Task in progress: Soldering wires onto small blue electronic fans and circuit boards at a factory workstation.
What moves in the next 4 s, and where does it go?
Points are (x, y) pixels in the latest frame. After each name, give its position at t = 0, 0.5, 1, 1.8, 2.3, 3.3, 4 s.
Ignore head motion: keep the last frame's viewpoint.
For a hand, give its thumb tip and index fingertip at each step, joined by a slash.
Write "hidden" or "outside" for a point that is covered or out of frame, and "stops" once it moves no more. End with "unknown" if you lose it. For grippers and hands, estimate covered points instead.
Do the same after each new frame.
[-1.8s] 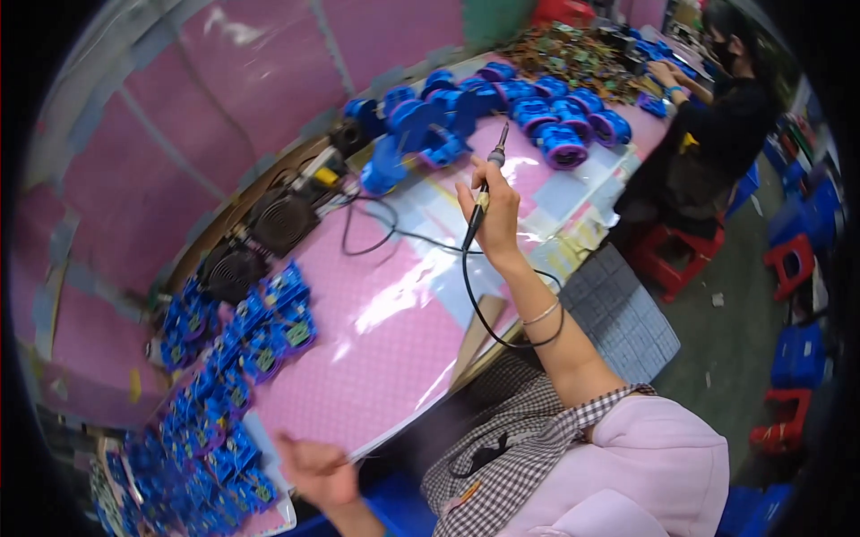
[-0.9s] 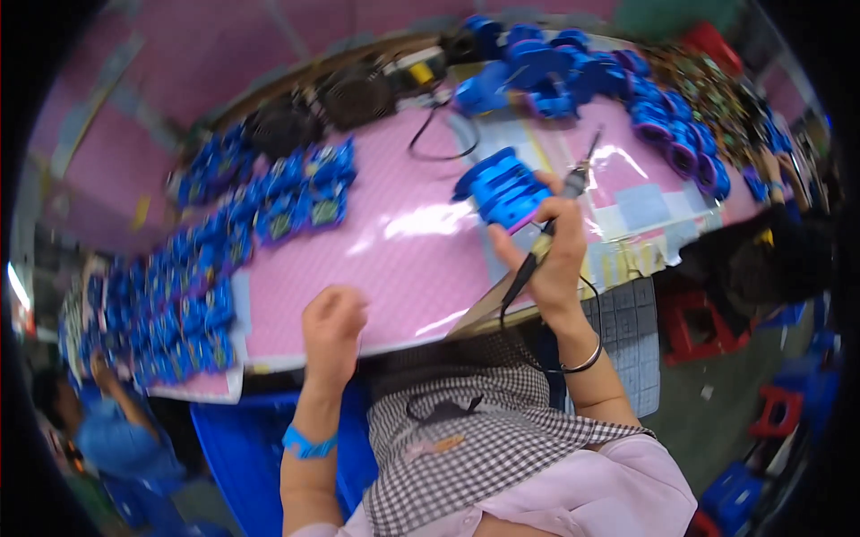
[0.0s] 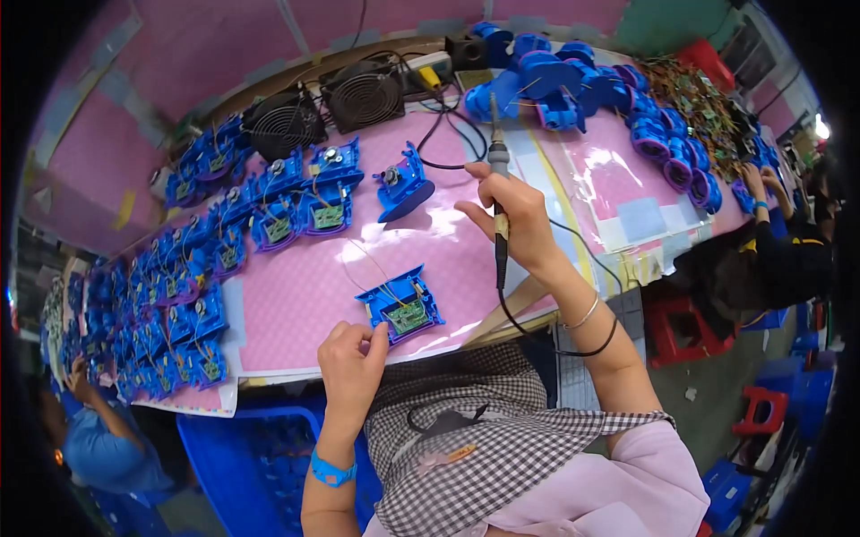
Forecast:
soldering iron: (500, 188) (459, 261) (496, 277) (484, 275) (484, 273) (510, 263) (509, 263)
blue casing half with speaker: (402, 185) (400, 250) stops
left hand: (382, 327)/(372, 340) (383, 329)/(374, 340) (365, 274)/(365, 269) (378, 268)/(380, 260) (382, 271)/(383, 262) (410, 261)/(410, 255) (377, 254)/(374, 243)
right hand: (467, 204)/(487, 201) (451, 285)/(466, 280) (488, 275)/(476, 267) (475, 276)/(463, 266) (475, 273)/(465, 265) (492, 261)/(482, 251) (489, 261)/(479, 252)

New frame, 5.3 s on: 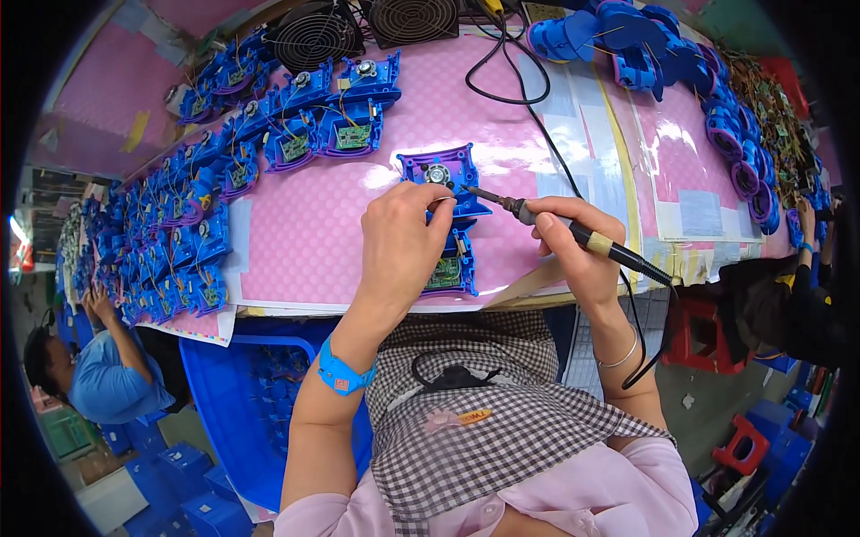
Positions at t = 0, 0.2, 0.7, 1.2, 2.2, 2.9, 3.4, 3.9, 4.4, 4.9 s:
soldering iron: (555, 223) (554, 223) (556, 225) (559, 225) (569, 224) (569, 229) (533, 229) (540, 230) (597, 210) (499, 231)
left hand: (446, 202)/(445, 196) (446, 202)/(445, 196) (444, 202)/(445, 195) (445, 202)/(446, 195) (448, 200)/(446, 193) (409, 206)/(398, 204) (424, 198)/(421, 190) (429, 201)/(426, 193) (432, 195)/(429, 194) (372, 206)/(380, 214)

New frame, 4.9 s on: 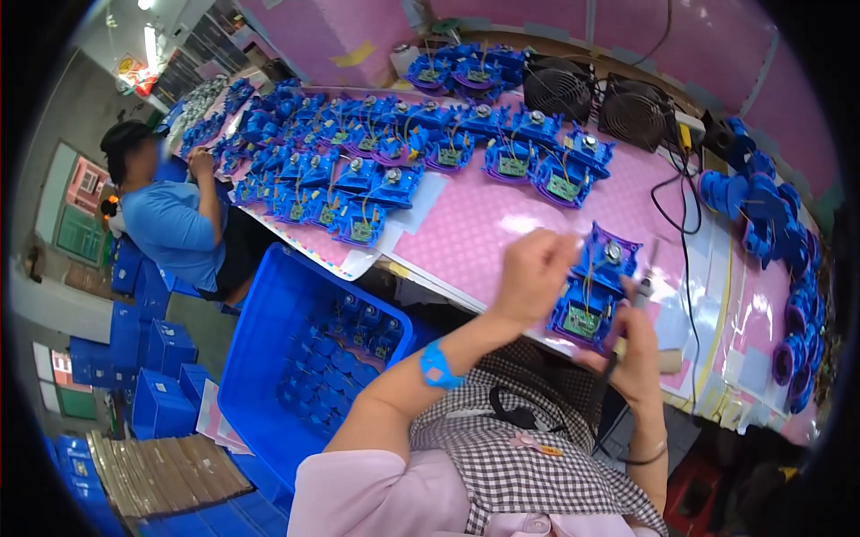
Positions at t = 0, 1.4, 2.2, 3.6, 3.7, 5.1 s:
soldering iron: (633, 311) (766, 371) (683, 287) (659, 330) (659, 330) (673, 331)
blue casing half with speaker: (609, 258) (477, 189) stops
blue casing half with circuit board: (585, 315) (441, 235) stops
blue casing half with speaker: (793, 354) (778, 321) (615, 264) stops
blue casing half with circuit board: (782, 364) (765, 330) (569, 315) (608, 320) stops
left hand: (567, 245)/(566, 254) (509, 281)/(495, 295) (540, 313)/(520, 316) (590, 269)/(593, 263) (590, 268)/(593, 263) (610, 276)/(617, 266)
right hand: (584, 352)/(619, 327) (761, 354)/(764, 361) (656, 277)/(676, 284) (650, 323)/(649, 309) (650, 323)/(649, 308) (663, 322)/(662, 308)

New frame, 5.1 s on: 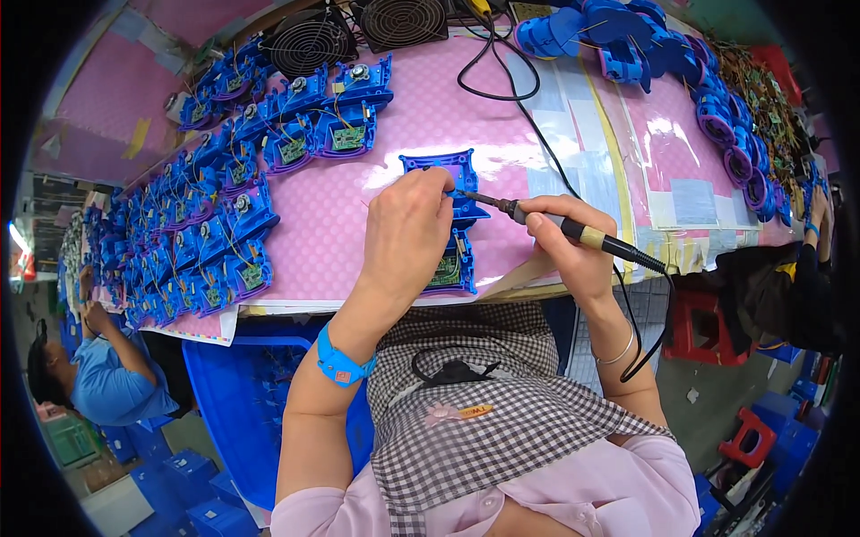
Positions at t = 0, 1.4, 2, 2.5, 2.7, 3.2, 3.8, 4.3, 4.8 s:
soldering iron: (552, 222) (550, 225) (559, 227) (564, 228) (558, 233) (539, 228) (537, 227) (584, 222) (461, 256)
blue casing half with speaker: (443, 184) (443, 184) (443, 184) (443, 184) (443, 184) (443, 184) (443, 184) (443, 184) (400, 204)
blue casing half with circuit board: (449, 266) (449, 266) (449, 266) (449, 266) (449, 266) (449, 266) (449, 266) (449, 266) (401, 284)
left hand: (443, 200)/(446, 184) (444, 209)/(444, 200) (444, 208)/(444, 201) (363, 222)/(357, 219) (381, 216)/(371, 212) (426, 202)/(421, 196) (428, 201)/(426, 194) (430, 199)/(427, 192) (329, 249)/(325, 246)
right hand: (532, 218)/(525, 203) (533, 224)/(526, 208) (542, 227)/(536, 209) (545, 224)/(539, 207) (540, 231)/(532, 211) (523, 229)/(515, 212) (519, 224)/(511, 208) (572, 233)/(564, 208) (440, 311)/(450, 276)

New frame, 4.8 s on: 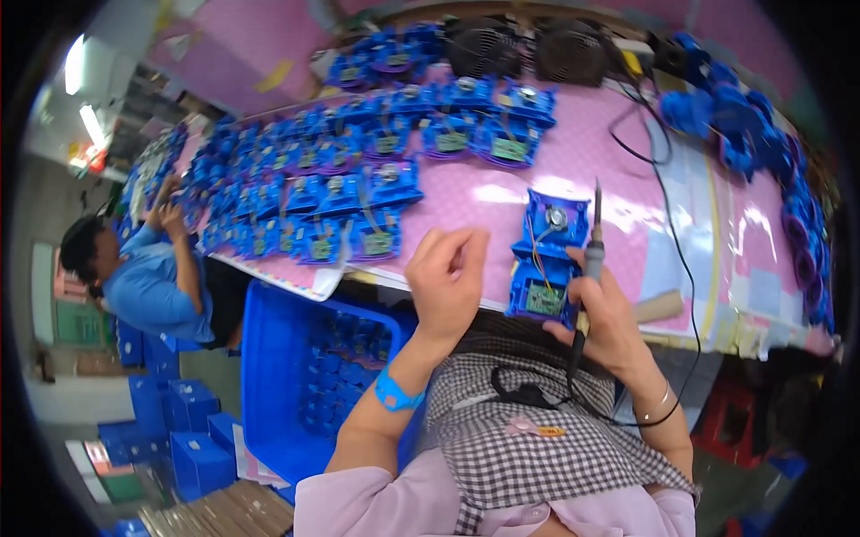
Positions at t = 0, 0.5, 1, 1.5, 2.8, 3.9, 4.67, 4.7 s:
soldering iron: (590, 285) (536, 237) (807, 231) (774, 241) (760, 292) (637, 266) (705, 297) (704, 296)
blue casing half with speaker: (555, 223) (475, 182) stops
blue casing half with circuit board: (542, 291) (420, 236) (454, 236) stops
blue casing half with speaker: (806, 224) (809, 223) (811, 223) (772, 218) (617, 202) (593, 228) stops
blue casing half with circuit board: (800, 233) (802, 231) (804, 230) (759, 233) (738, 234) (526, 304) (573, 297) (573, 297)
left hand: (484, 239)/(482, 236) (410, 263)/(376, 239) (436, 244)/(457, 277) (501, 249)/(505, 276) (588, 234)/(583, 218) (506, 310)/(473, 322) (517, 241)/(512, 245) (522, 234)/(520, 236)
right hand: (554, 328)/(578, 299) (505, 260)/(534, 246) (805, 229)/(808, 227) (762, 234)/(770, 234) (750, 261)/(753, 281) (591, 276)/(615, 266) (698, 309)/(682, 290) (708, 311)/(687, 284)

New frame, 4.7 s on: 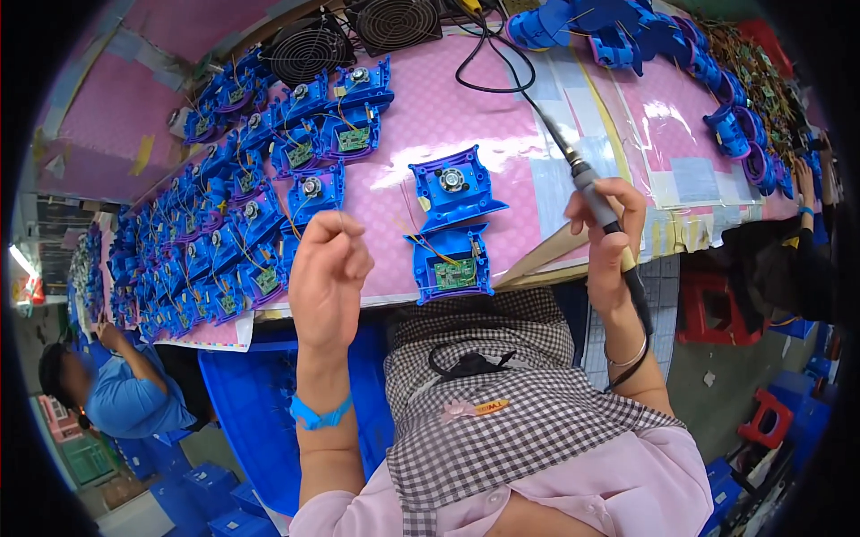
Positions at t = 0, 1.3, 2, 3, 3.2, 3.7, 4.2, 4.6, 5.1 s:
soldering iron: (602, 212) (549, 229) (568, 210) (578, 211) (580, 210) (574, 208) (574, 208) (578, 211) (583, 214)
left hand: (365, 230)/(365, 232) (428, 213)/(430, 204) (453, 203)/(453, 191) (401, 209)/(389, 214) (397, 217)/(388, 226) (422, 212)/(417, 197) (465, 205)/(456, 201) (462, 202)/(455, 197) unknown
right hand: (612, 228)/(579, 205) (536, 229)/(522, 217) (551, 205)/(537, 199) (561, 206)/(548, 198) stops

